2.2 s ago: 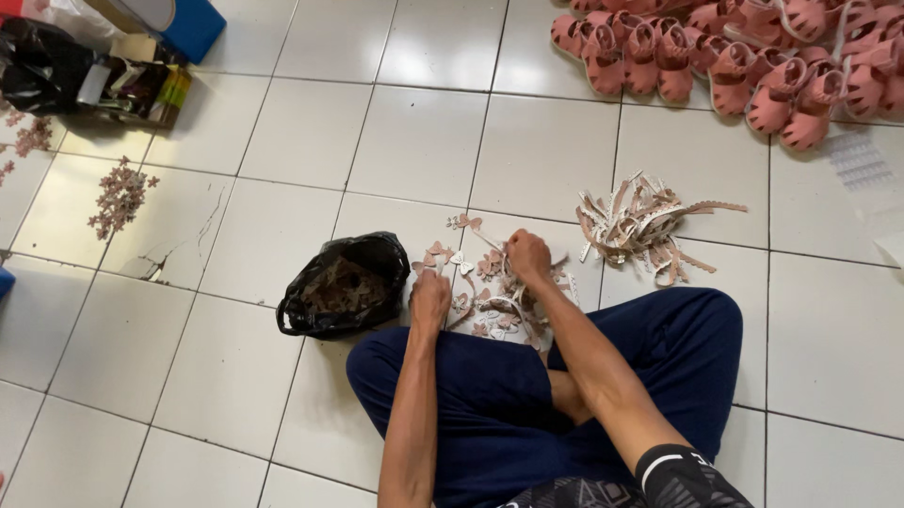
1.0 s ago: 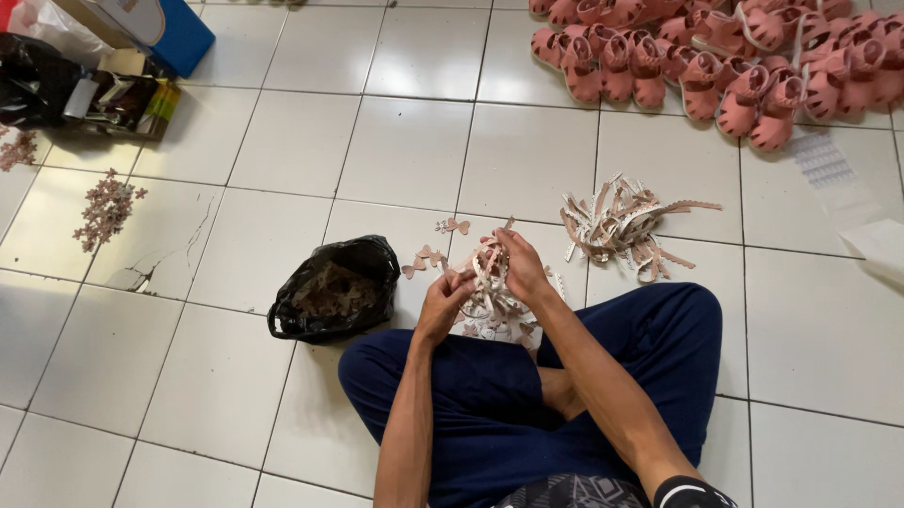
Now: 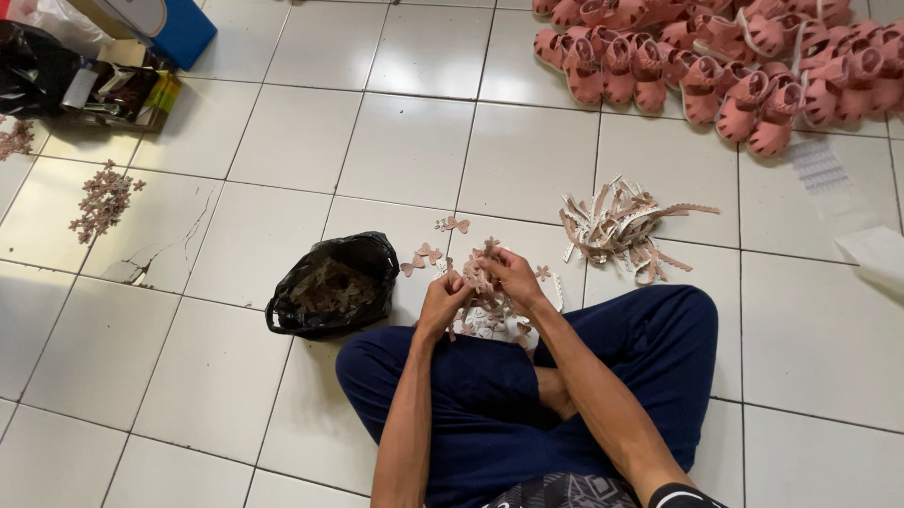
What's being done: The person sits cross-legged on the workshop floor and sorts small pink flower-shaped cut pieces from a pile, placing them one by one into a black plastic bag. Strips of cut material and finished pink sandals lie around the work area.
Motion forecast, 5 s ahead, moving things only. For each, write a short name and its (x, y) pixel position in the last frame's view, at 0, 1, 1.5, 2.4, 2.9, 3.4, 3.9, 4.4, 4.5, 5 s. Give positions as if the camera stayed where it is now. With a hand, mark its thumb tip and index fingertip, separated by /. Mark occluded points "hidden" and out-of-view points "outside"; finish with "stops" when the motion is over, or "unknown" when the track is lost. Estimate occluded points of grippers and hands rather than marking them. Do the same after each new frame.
tangled bunch of pink and white strips: (479, 277) (498, 266) (597, 248) hidden hidden hidden hidden hidden hidden hidden
white-backed scalloped strips: (558, 291) (558, 291) (558, 291) (512, 288) (500, 272) (565, 251) hidden hidden hidden hidden
left hand: (471, 278)/(457, 289) (490, 260)/(500, 246) (496, 298)/(488, 286) (461, 277)/(460, 274) (472, 279)/(472, 262) (490, 297)/(489, 285) (472, 326)/(465, 321) (458, 325)/(459, 316) (456, 324)/(456, 310) (459, 375)/(454, 379)
right hand: (481, 258)/(476, 258) (495, 268)/(492, 274) (580, 259)/(608, 251) (493, 294)/(496, 291) (493, 266)/(494, 282) (554, 241)/(547, 256) (585, 280)/(629, 244) (508, 325)/(516, 295) (498, 317)/(501, 288) (493, 365)/(487, 361)

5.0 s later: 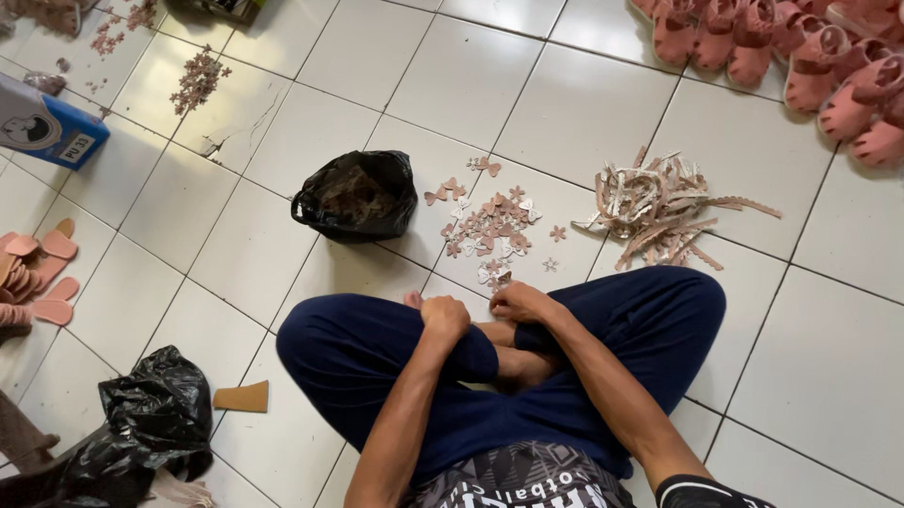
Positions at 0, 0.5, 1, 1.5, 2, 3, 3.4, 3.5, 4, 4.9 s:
black plastic bag of cut pieces: (356, 196) (356, 196) (360, 192) (410, 222) (415, 222) (377, 216) stops
few pink and white strips: hidden hidden hidden hidden hidden (453, 198) (583, 187) (613, 189) hidden hidden
left hand: (461, 310)/(457, 313) (467, 260)/(458, 239) (369, 210)/(362, 197) (411, 200)/(407, 205) (408, 201)/(406, 199) (441, 201)/(449, 206) (500, 226)/(503, 231) (506, 228)/(509, 232) (511, 243)/(512, 245) (434, 207)/(428, 209)
right hand: (493, 309)/(490, 305) (516, 261)/(542, 231) (407, 231)/(390, 210) (427, 269)/(449, 245) (428, 247)/(454, 223) (470, 186)/(464, 189) (603, 183)/(587, 192) (645, 181)/(630, 187) (555, 230)/(547, 237) (561, 257)/(577, 245)

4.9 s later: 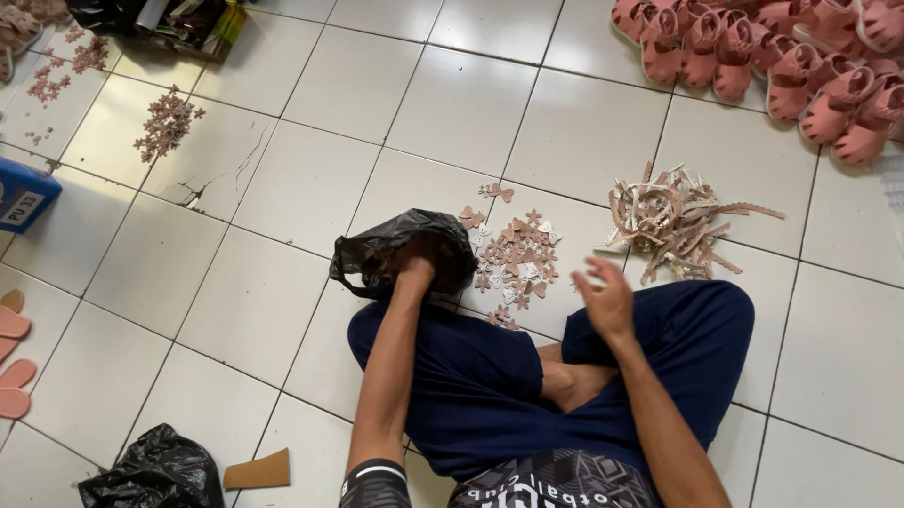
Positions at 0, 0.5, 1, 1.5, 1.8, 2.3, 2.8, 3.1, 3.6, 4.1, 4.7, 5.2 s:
black plastic bag of cut pieces: (404, 255) (404, 255) (404, 255) (415, 255) (409, 258) (415, 257) (473, 245) (468, 254) (460, 257) stops
few pink and white strips: hidden (419, 251) (490, 256) (681, 254) hidden hidden hidden hidden hidden hidden hidden hidden
left hand: (440, 237)/(432, 239) (411, 240)/(417, 239) (484, 260)/(503, 251) (474, 281)/(434, 251) (472, 256)/(472, 252) (390, 248)/(364, 249) (435, 255)/(419, 232) (428, 284)/(412, 262) (414, 285)/(396, 266) (418, 286)/(397, 271) (418, 280)/(390, 271) (462, 269)/(452, 257)
right hand: (577, 275)/(589, 261) (520, 278)/(519, 269) (491, 274)/(499, 257) (652, 243)/(682, 233) (613, 245)/(646, 220) (446, 267)/(445, 260) (493, 250)/(504, 242) (480, 249)/(482, 234) (452, 263)/(462, 243) (440, 262)/(441, 255) (476, 253)/(470, 248) (482, 266)/(472, 246)

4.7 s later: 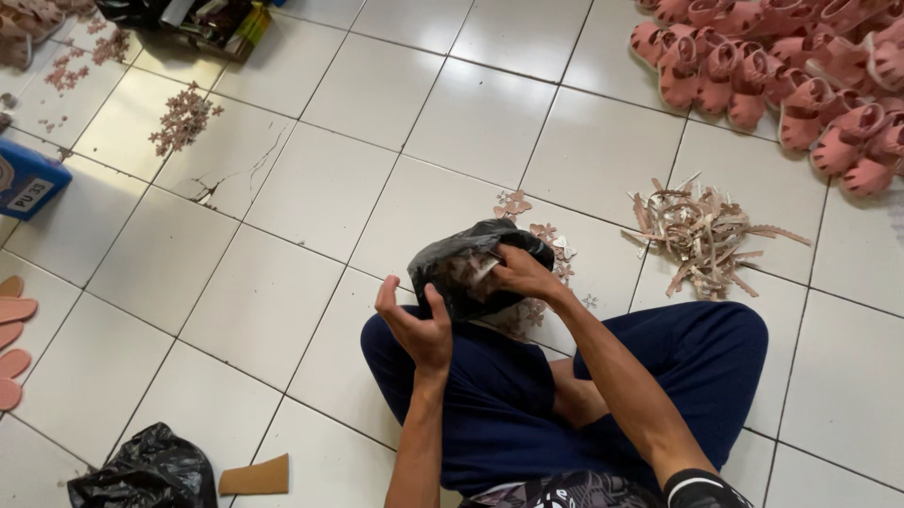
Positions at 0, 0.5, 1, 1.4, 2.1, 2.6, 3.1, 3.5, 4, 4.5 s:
few pink and white strips: (483, 267) (484, 267) (476, 270) (502, 265) (684, 252) hidden hidden hidden hidden hidden
few pink and white strips: hidden hidden hidden hidden hidden hidden (499, 293) (494, 275) (481, 278) (486, 266)
left hand: (433, 287)/(406, 277) (476, 279)/(466, 266) (474, 271)/(476, 266) (481, 263)/(487, 257) (463, 275)/(459, 267) (467, 270)/(460, 269) (465, 273)/(477, 276) (478, 274)/(476, 265) (486, 272)/(479, 261) (491, 271)/(480, 243)
right hand: (488, 264)/(482, 259) (494, 278)/(485, 257) (488, 270)/(482, 260) (493, 268)/(483, 260) (670, 247)/(681, 239) (487, 285)/(487, 281) (504, 256)/(487, 265) (508, 247)/(481, 264) (495, 258)/(484, 291) (496, 264)/(483, 263)

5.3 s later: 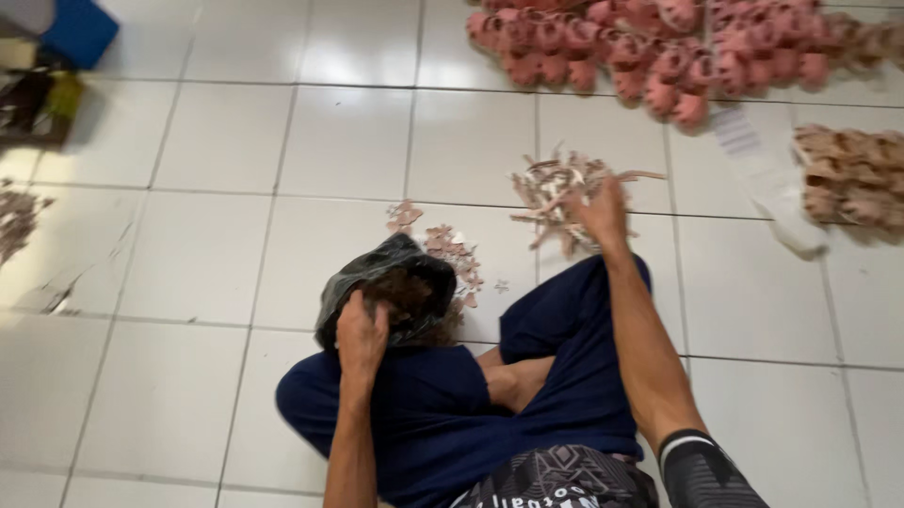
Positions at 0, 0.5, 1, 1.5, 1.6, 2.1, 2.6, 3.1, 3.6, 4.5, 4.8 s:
few pink and white strips: hidden hidden hidden hidden hidden hidden hidden (404, 280) (396, 298) (467, 232) (580, 178)
left hand: (381, 300)/(367, 289) (357, 297)/(354, 297) (380, 284)/(378, 282) (360, 299)/(356, 310) (368, 298)/(364, 313) (394, 283)/(387, 289) (381, 273)/(378, 266) (376, 281)/(370, 283) (374, 290)/(380, 273) (473, 247)/(467, 221) (493, 264)/(493, 249)
right hand: (564, 187)/(577, 179) (405, 284)/(407, 278) (407, 282)/(401, 283) (418, 278)/(421, 275) (421, 287)/(427, 282) (416, 289)/(424, 280) (410, 270)/(411, 263) (412, 267)/(416, 270) (410, 286)/(391, 261) (476, 249)/(476, 232) (576, 187)/(587, 174)

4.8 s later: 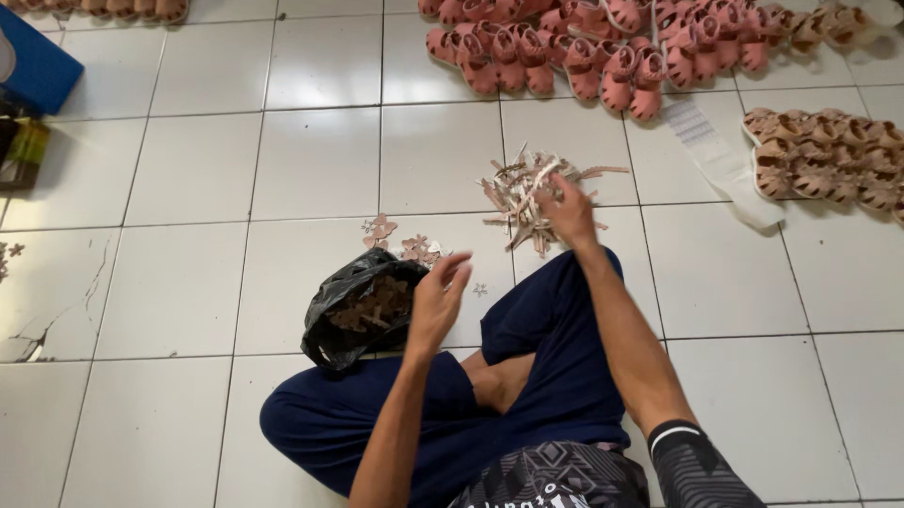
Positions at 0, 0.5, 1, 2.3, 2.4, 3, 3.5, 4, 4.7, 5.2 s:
few pink and white strips: hidden hidden hidden hidden hidden (380, 278) (388, 277) (393, 282) (491, 241) hidden
left hand: (464, 269)/(464, 254) (302, 324)/(264, 317) (325, 354)/(284, 333) (360, 315)/(357, 305) (353, 314)/(348, 309) (351, 317)/(347, 321) (364, 288)/(356, 284) (366, 301)/(360, 314) (431, 302)/(427, 295) (384, 305)/(367, 299)
right hand: (539, 188)/(548, 175) (383, 295)/(387, 280) (383, 307)/(384, 301) (379, 297)/(377, 296) (383, 297)/(388, 298) (381, 276)/(391, 284) (382, 273)/(388, 283) (394, 280)/(396, 287) (497, 216)/(485, 221) (399, 298)/(394, 300)

